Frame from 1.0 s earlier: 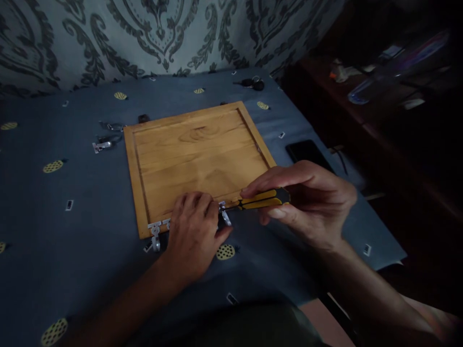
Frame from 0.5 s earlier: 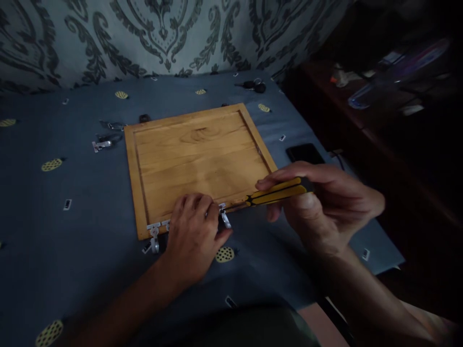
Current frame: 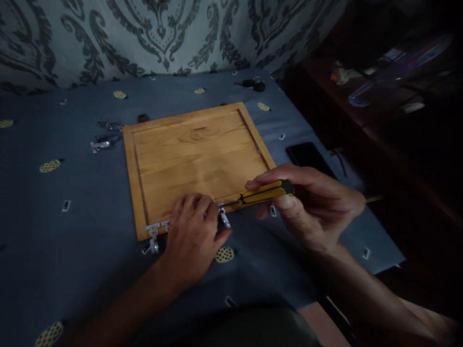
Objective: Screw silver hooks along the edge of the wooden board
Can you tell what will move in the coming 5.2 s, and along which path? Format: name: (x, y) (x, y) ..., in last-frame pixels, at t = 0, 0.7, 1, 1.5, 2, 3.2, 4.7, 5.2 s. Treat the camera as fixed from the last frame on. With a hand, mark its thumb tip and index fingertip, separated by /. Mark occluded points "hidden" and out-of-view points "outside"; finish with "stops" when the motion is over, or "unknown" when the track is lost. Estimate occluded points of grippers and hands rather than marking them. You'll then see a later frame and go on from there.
yellow and black screwdriver: (260, 195) (259, 199) (258, 199) (258, 199) (267, 196) (258, 201) (258, 210) (255, 216)
right hand: (269, 196)/(260, 176) (266, 210)/(259, 177) (259, 207)/(253, 184) (252, 207)/(256, 187) (270, 197)/(279, 178) (253, 207)/(249, 186) (256, 222)/(256, 199) (248, 234)/(249, 203)

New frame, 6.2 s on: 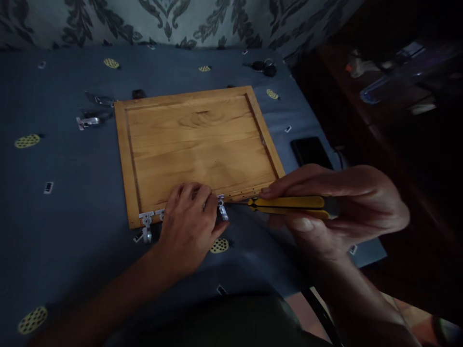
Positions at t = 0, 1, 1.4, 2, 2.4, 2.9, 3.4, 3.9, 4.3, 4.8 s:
yellow and black screwdriver: (266, 209) (264, 210) (265, 208) (267, 205) (263, 209) (277, 207) (291, 205) (273, 203) (269, 203) (263, 209)

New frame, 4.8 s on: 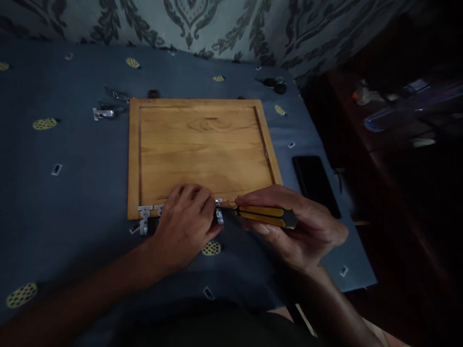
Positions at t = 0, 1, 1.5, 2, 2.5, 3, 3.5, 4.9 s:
yellow and black screwdriver: (259, 213) (265, 203) (261, 208) (262, 209) (263, 207) (263, 205) (263, 206) hidden
right hand: (242, 223)/(244, 200) (255, 206)/(262, 192) (251, 218)/(254, 187) (245, 215)/(259, 202) (250, 214)/(254, 198) (253, 213)/(256, 188) (250, 215)/(252, 197) unknown

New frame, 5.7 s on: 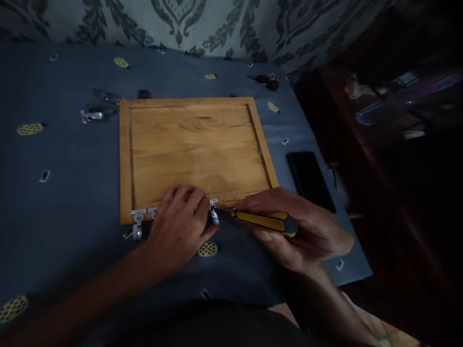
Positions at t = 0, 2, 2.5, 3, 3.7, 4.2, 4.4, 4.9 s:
yellow and black screwdriver: (257, 219) hidden (259, 224) (252, 218) (250, 218) (251, 219) (289, 212) (270, 213)

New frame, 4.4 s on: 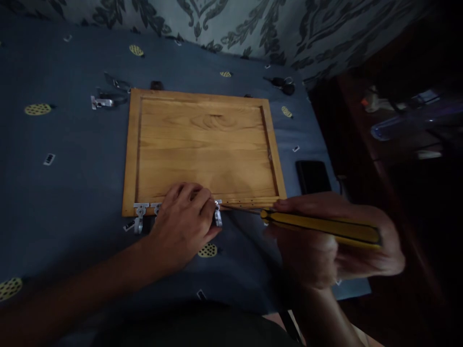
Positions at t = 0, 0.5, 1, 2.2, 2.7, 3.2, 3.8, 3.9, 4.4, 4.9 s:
yellow and black screwdriver: (305, 223) (285, 222) (274, 221) (265, 224) (274, 221) (282, 218) (270, 220) (269, 220) (268, 218) (271, 212)
right hand: (274, 227)/(274, 204) (271, 225)/(274, 204) (261, 224)/(261, 206) (246, 227)/(253, 212) unknown

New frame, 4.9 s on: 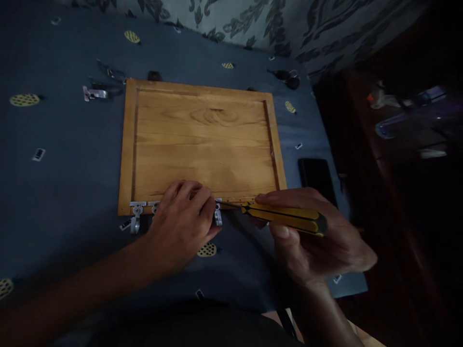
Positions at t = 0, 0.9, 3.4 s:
right hand: (262, 218)/(263, 199) (250, 222)/(261, 208) (271, 223)/(273, 201)

